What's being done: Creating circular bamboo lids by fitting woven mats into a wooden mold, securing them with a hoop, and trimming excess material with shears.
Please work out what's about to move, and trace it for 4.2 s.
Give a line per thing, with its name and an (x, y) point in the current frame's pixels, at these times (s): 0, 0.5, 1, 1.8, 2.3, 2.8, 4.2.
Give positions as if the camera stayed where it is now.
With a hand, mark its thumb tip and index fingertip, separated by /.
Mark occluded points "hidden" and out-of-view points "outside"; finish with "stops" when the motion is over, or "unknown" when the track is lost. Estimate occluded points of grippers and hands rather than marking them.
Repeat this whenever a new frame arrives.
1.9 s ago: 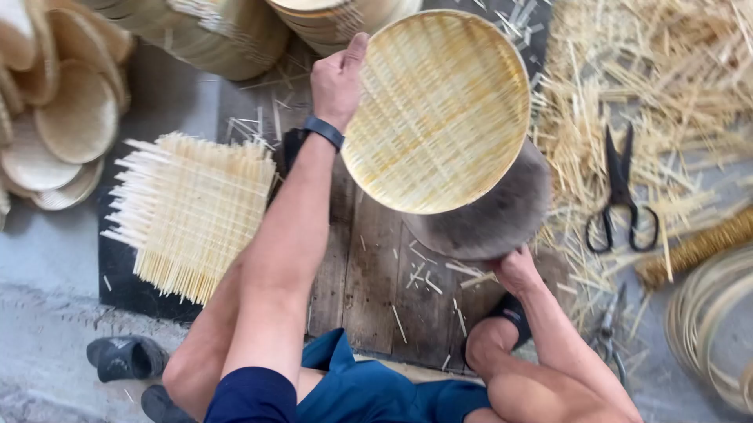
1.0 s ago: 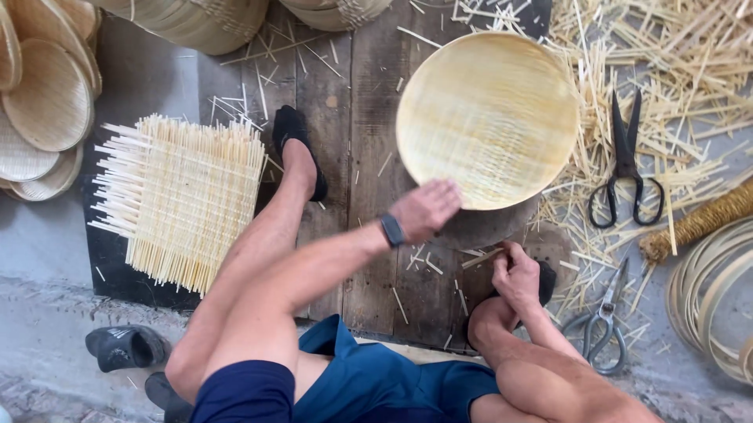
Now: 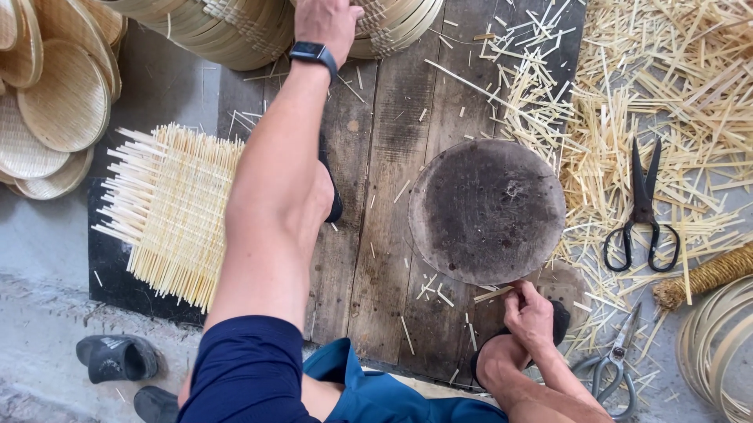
woven bamboo mat: (177, 214) (191, 219) (190, 205) (449, 244) (495, 210) (496, 212) (509, 206)
right hand: (511, 291)/(511, 284) (512, 288)/(512, 283) (500, 282)/(495, 294) (639, 250)/(574, 248) (565, 238)/(571, 231) (566, 238)/(575, 232) outside

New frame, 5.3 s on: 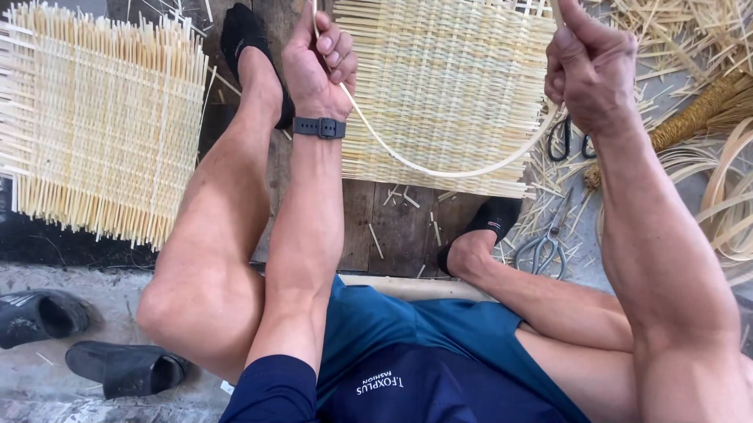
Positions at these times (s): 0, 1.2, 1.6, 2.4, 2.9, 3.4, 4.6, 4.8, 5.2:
bamboo hoop: (438, 53) (487, 75) (492, 120) (494, 152) (451, 28) (449, 52) (423, 99) (430, 95) (427, 107)
left hand: (307, 10)/(325, 27) (356, 50)/(369, 84) (417, 52)/(426, 84) (417, 58)/(416, 95) (324, 43)/(354, 51) (318, 49)/(337, 71) (343, 91)/(339, 83) (349, 97)/(343, 91) (347, 107)/(343, 101)
right hand: (563, 24)/(550, 7) (630, 24)/(596, 68) (507, 60)/(534, 79) (454, 53)/(512, 74) (587, 41)/(550, 51) (577, 52)/(557, 53) (497, 110)/(502, 105) (498, 110)/(506, 106) (495, 120)/(502, 117)

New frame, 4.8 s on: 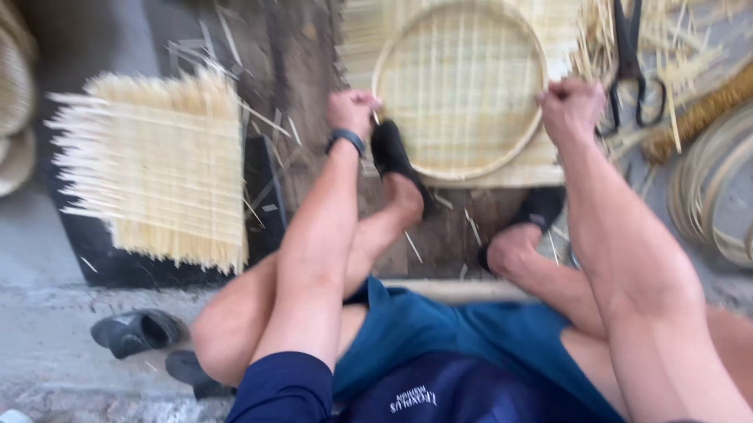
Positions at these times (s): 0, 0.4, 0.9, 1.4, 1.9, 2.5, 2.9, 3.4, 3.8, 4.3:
woven bamboo mat: (459, 85) (459, 85) (450, 78) (449, 95) (445, 106) (441, 109) (455, 73) (436, 89) (453, 93) (442, 96)
bamboo hoop: (460, 88) (459, 100) (451, 97) (448, 107) (442, 116) (438, 111) (451, 73) (430, 92) hidden hidden
large black shears: (628, 68) (628, 68) (628, 68) (628, 68) (628, 68) (628, 68) (628, 68) (628, 68) (628, 68) (596, 80)
left hand: (378, 101)/(372, 96) (378, 111)/(373, 105) (442, 32)/(439, 10) (442, 12)/(445, 9) (436, 15)/(419, 43) (380, 34)/(372, 64) (366, 38)/(356, 28) (336, 65)/(352, 67) (334, 63)/(347, 59) (427, 157)/(449, 64)
right hand: (538, 94)/(548, 87) (537, 104)/(545, 99) (413, 193)/(414, 124) (451, 98)/(442, 69) (491, 8)/(491, 23) (528, 45)/(526, 57) unknown

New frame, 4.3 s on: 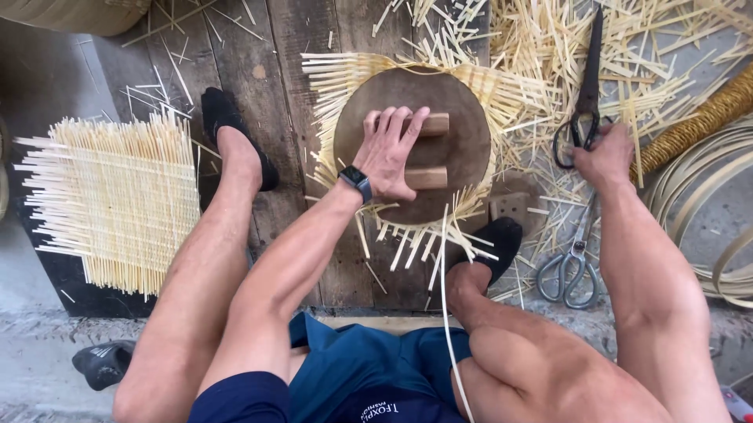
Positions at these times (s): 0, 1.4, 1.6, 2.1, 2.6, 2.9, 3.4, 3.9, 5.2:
large black shears: (587, 103) (531, 120) (513, 109) (503, 103) (501, 103) (523, 119) (519, 112) (515, 113) (504, 105)
left hand: (407, 194)/(421, 106) (446, 172)/(429, 100) (446, 176)/(437, 104) (436, 178)/(449, 117) (421, 177)/(452, 136) (411, 188)/(442, 165) (432, 195)/(425, 152) (453, 162)/(394, 111) (418, 193)/(425, 124)
right hand: (568, 153)/(602, 134) (563, 133)/(575, 146) (529, 126)/(558, 115) (520, 126)/(552, 105) (513, 118)/(543, 102) (543, 134)/(565, 140) (544, 139)/(567, 137) (533, 143)/(559, 132) (530, 123)/(548, 126)

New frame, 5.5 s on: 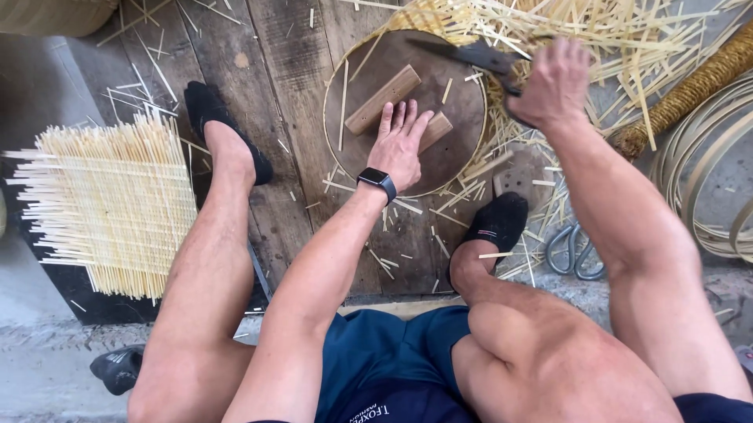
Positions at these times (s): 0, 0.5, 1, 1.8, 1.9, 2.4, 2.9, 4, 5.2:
round wooden mold: (405, 113) (408, 111) (404, 122) (409, 123) (417, 124) (415, 122) (423, 122) (418, 84) (482, 100)
woven bamboo mat: (405, 113) (408, 111) (403, 122) (410, 122) (417, 123) (415, 121) (423, 121) (418, 84) (417, 11)
bamboo hoop: (405, 113) (408, 111) (403, 122) (410, 122) (417, 123) (415, 121) (423, 121) (418, 84) (417, 11)
large black shears: (492, 61) (494, 62) (500, 69) (608, 33) stops
left hand: (410, 154)/(427, 106) (406, 156)/(438, 125) (398, 175)/(426, 150) (416, 25)/(408, 26) (447, 39)/(416, 57) (441, 25)/(424, 17) (357, 97)/(348, 91) (385, 149)/(392, 150) outside/(366, 5)
right hand: (515, 81)/(546, 58) (520, 86)/(554, 61) (523, 96)/(563, 59) (494, 116)/(503, 103) (491, 113)/(497, 104) (490, 122)/(499, 121) (497, 139)/(502, 138) (473, 139)/(470, 142) (517, 106)/(502, 82)

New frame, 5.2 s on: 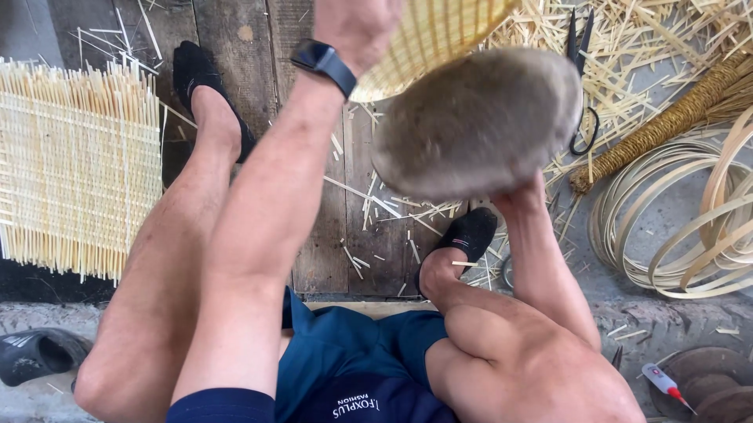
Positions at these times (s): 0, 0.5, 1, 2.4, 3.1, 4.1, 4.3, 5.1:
round wooden mold: (476, 123) (443, 138) (431, 108) (431, 108) (431, 108) hidden hidden hidden
woven bamboo mat: (435, 29) (419, 62) (403, 94) hidden hidden hidden hidden hidden
bamboo hoop: (435, 29) (419, 62) (403, 94) hidden hidden hidden hidden hidden
woven bamboo mat: (73, 167) (73, 167) (73, 167) (73, 167) (28, 164) (426, 105) (429, 103) (417, 95)
right hand: (509, 134)/(495, 111) (471, 163)/(452, 154) (454, 199)/(445, 197) (465, 200)/(463, 199) (471, 195)/(469, 196) (500, 126)/(507, 111) (501, 126)/(510, 113) (731, 199)/outside

